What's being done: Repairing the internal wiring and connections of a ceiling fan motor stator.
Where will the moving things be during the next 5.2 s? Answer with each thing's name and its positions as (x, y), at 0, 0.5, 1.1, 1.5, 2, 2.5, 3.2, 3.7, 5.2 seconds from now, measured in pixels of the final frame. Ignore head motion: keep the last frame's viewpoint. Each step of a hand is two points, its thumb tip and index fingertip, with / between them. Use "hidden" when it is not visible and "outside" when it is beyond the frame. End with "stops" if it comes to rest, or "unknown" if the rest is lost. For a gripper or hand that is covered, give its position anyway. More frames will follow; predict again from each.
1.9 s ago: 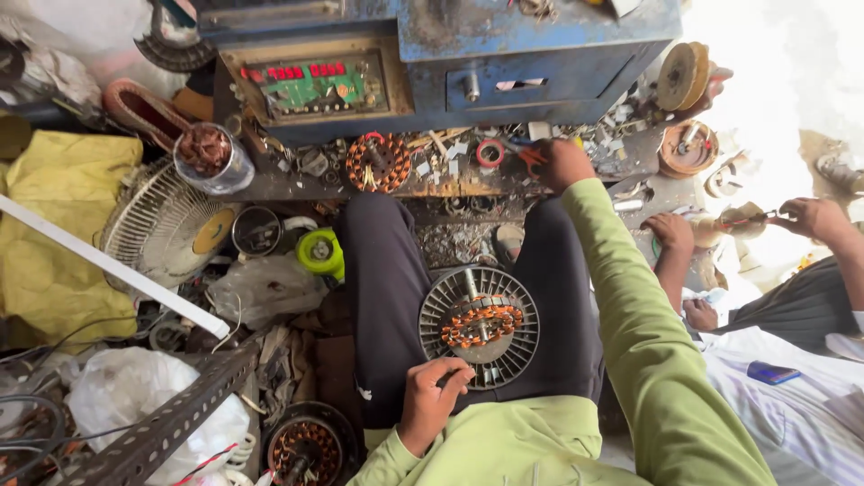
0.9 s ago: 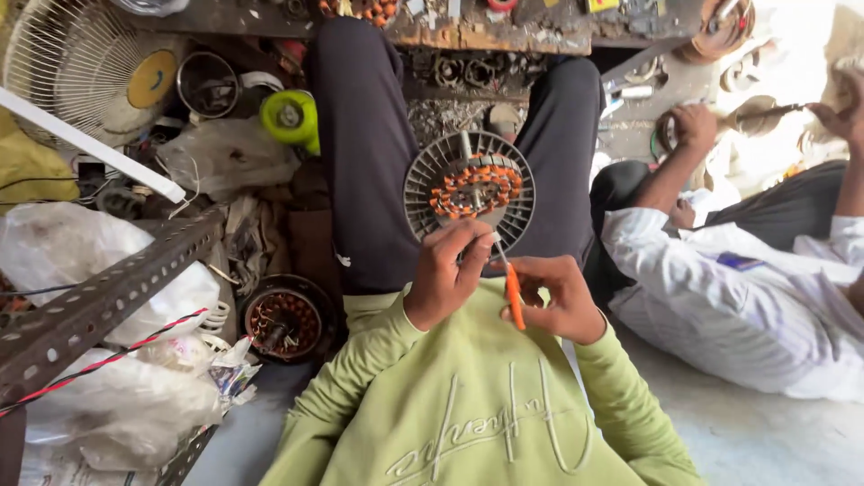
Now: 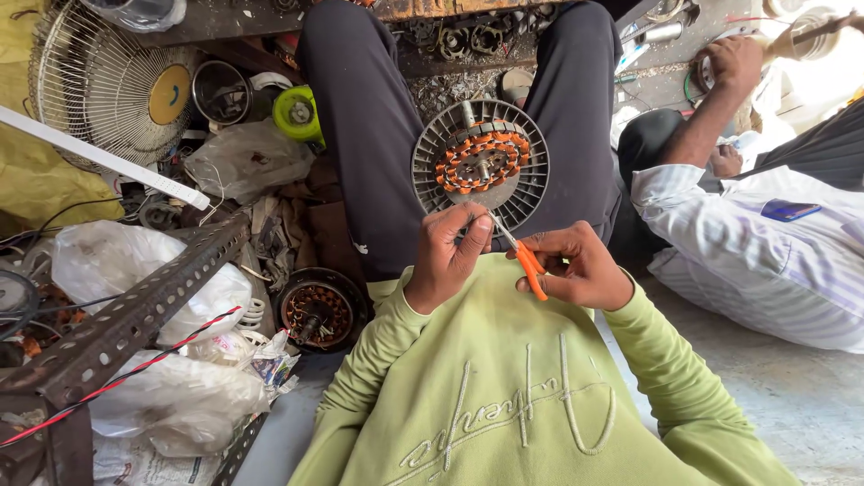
orange-handled scissors: (524, 258) (557, 211) (545, 191) (532, 190) stops
copper-wound fan stator with shaft: (482, 159) (482, 159) (482, 159) (482, 159) (482, 159) (485, 161) (490, 167) (488, 162) (493, 174)
small white insulation paper piece: (490, 216) (496, 220) (472, 209) (487, 203) (498, 223) (506, 169) (504, 171) (494, 164) (499, 175)
left hand: (487, 216)/(490, 226) (489, 215)/(492, 225) (470, 204)/(464, 208) (486, 197)/(475, 201) (496, 224)/(488, 219) (480, 170)/(479, 152) (483, 173)/(488, 167) (488, 172)/(476, 166) (497, 180)/(481, 158)
right hand: (525, 287)/(511, 254) (540, 239)/(531, 217) (540, 200)/(557, 175) (536, 210)/(544, 197) (497, 230)/(516, 218) (510, 167)/(512, 164) (516, 174)/(508, 165) (501, 167)/(497, 160) (504, 180)/(518, 174)

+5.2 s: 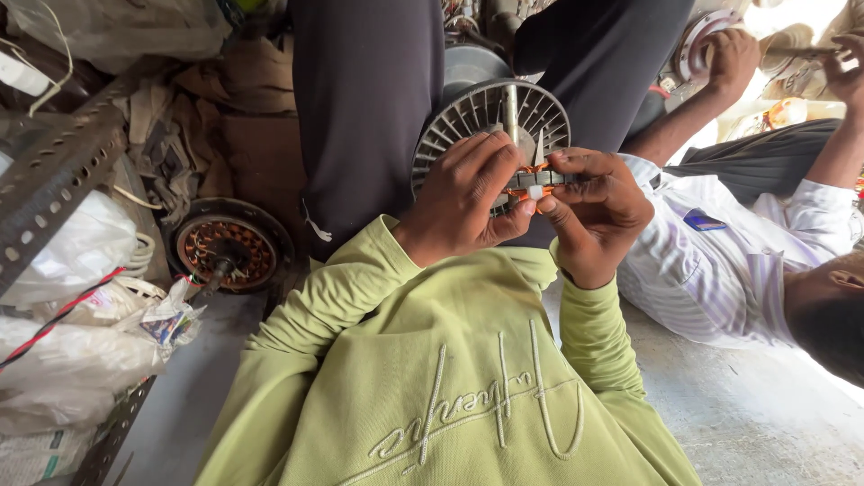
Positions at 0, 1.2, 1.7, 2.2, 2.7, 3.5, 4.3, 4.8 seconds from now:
orange-handled scissors: (539, 157) (539, 157) (539, 157) (539, 157) (544, 191) (553, 242) (544, 244) (537, 232)
copper-wound fan stator with shaft: (522, 181) (518, 206) (525, 168) stops
small white insulation paper piece: (535, 192) hidden hidden hidden hidden hidden (490, 220) hidden
left hand: (535, 203)/(518, 163) (531, 225)/(519, 203) (515, 178)/(509, 163) (473, 225)/(463, 200) (502, 245)/(502, 239) (489, 234)/(492, 216) (488, 225)/(490, 210) (489, 225)/(491, 210)
right hand: (537, 197)/(554, 193) (535, 223)/(557, 234) (623, 194)/(627, 182) (499, 235)/(500, 222) (531, 209)/(566, 174) (563, 267)/(554, 234) (558, 266)/(534, 231) (570, 243)/(563, 226)

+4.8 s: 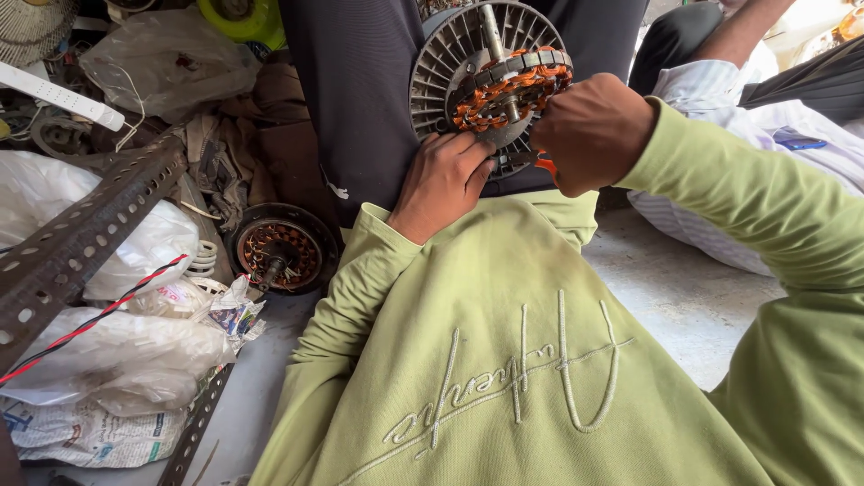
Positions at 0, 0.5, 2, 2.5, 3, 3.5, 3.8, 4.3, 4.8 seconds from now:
orange-handled scissors: (543, 163) (546, 165) (551, 182) (546, 185) (556, 195) (540, 206) (517, 161) (500, 147) (488, 147)
left hand: (491, 164)/(491, 149) (489, 166)/(492, 150) (495, 177)/(505, 158) (497, 175)/(504, 158) (506, 166)/(503, 151) (498, 171)/(496, 180) (486, 162)/(487, 155) stops
right hand: (577, 164)/(568, 151) (579, 179)/(577, 163) (566, 213)/(548, 179) (562, 215)/(548, 185) (574, 223)/(558, 195) (590, 242)/(570, 213) (546, 193)/(553, 153) (523, 181)/(527, 140) (515, 187)/(509, 145)

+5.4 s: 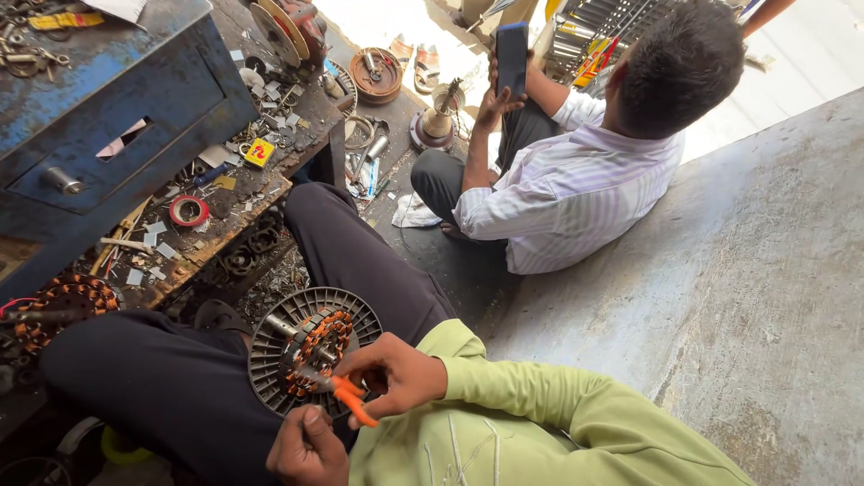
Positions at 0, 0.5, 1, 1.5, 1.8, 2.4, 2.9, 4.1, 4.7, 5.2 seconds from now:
orange-handled scissors: (343, 392) (340, 382) (343, 374) (344, 373) (342, 389) (352, 403) (352, 411) (347, 412) (372, 410) (374, 402)
left hand: (311, 403)/(321, 412) (331, 393)/(334, 396) (341, 390)/(344, 386) (340, 395)/(337, 394) (321, 401)/(338, 401) (308, 401)/(316, 399) (296, 402)/(308, 404) (292, 399)/(304, 397) (296, 408)/(305, 410) (300, 404)/(308, 409)
right hand: (357, 423)/(335, 386) (353, 403)/(332, 378) (355, 390)/(339, 365) (352, 394)/(338, 364) (351, 404)/(335, 379) (376, 430)/(347, 405) (376, 437)/(344, 412) (370, 434)/(340, 418) (377, 430)/(342, 421) (379, 423)/(342, 415)

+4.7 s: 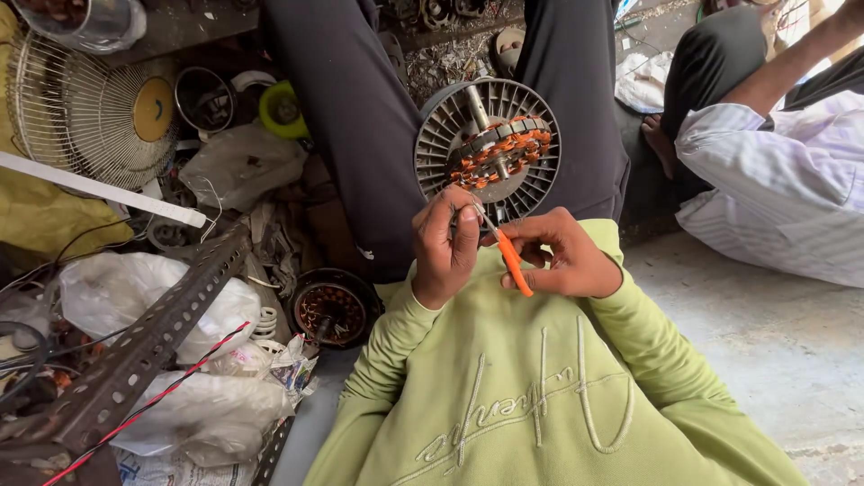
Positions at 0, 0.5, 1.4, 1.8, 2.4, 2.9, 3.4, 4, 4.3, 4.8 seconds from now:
orange-handled scissors: (506, 251) (514, 247) (521, 245) (565, 194) (537, 174) (539, 185) stops
small white insulation paper piece: (478, 209) (482, 206) (484, 207) (488, 210) (487, 209) hidden hidden (521, 148) (504, 150) (500, 155)
left hand: (470, 204)/(472, 211) (475, 203)/(475, 212) (478, 204)/(480, 219) (483, 207)/(488, 221) (481, 200)/(480, 201) (487, 201)/(480, 212) (487, 158)/(469, 136) (495, 161)/(468, 126) (492, 168)/(480, 160) (483, 170)/(482, 159)
right hand: (515, 277)/(487, 244) (523, 274)/(492, 239) (532, 268)/(508, 240) (545, 220)/(543, 194) (541, 203)/(554, 179) (503, 218)/(521, 215) (538, 169)/(546, 156) (530, 148)/(535, 141) (513, 154)/(508, 147) (513, 152)/(506, 151)

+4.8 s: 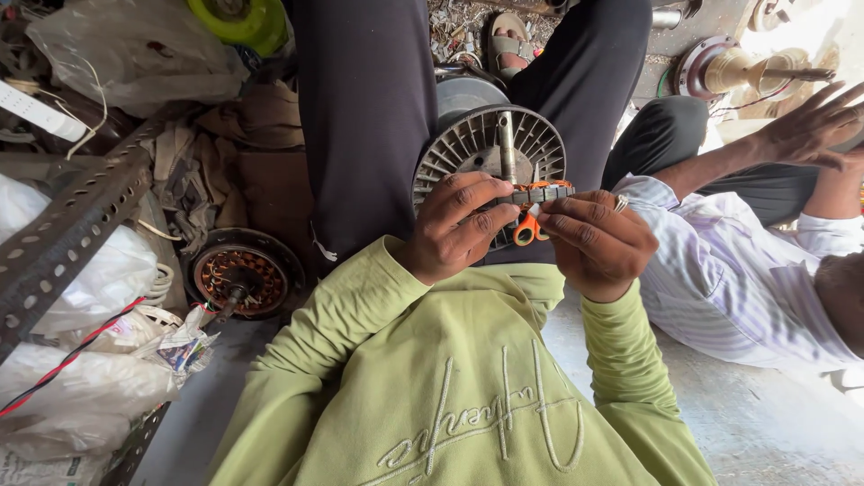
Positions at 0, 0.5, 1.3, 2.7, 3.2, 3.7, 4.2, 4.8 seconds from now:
left hand: (505, 212)/(513, 206) (496, 218)/(515, 200) (501, 218)/(518, 198) (527, 229)/(508, 177) (530, 221)/(491, 215) (524, 222)/(501, 203) (524, 216)/(513, 190) (529, 218)/(515, 195)
right hand: (547, 211)/(546, 211) (537, 208)/(535, 201) (528, 211)/(526, 204) (532, 221)/(550, 210) (535, 222)/(552, 221) (542, 224)/(559, 212) (601, 122)/(603, 111) outside

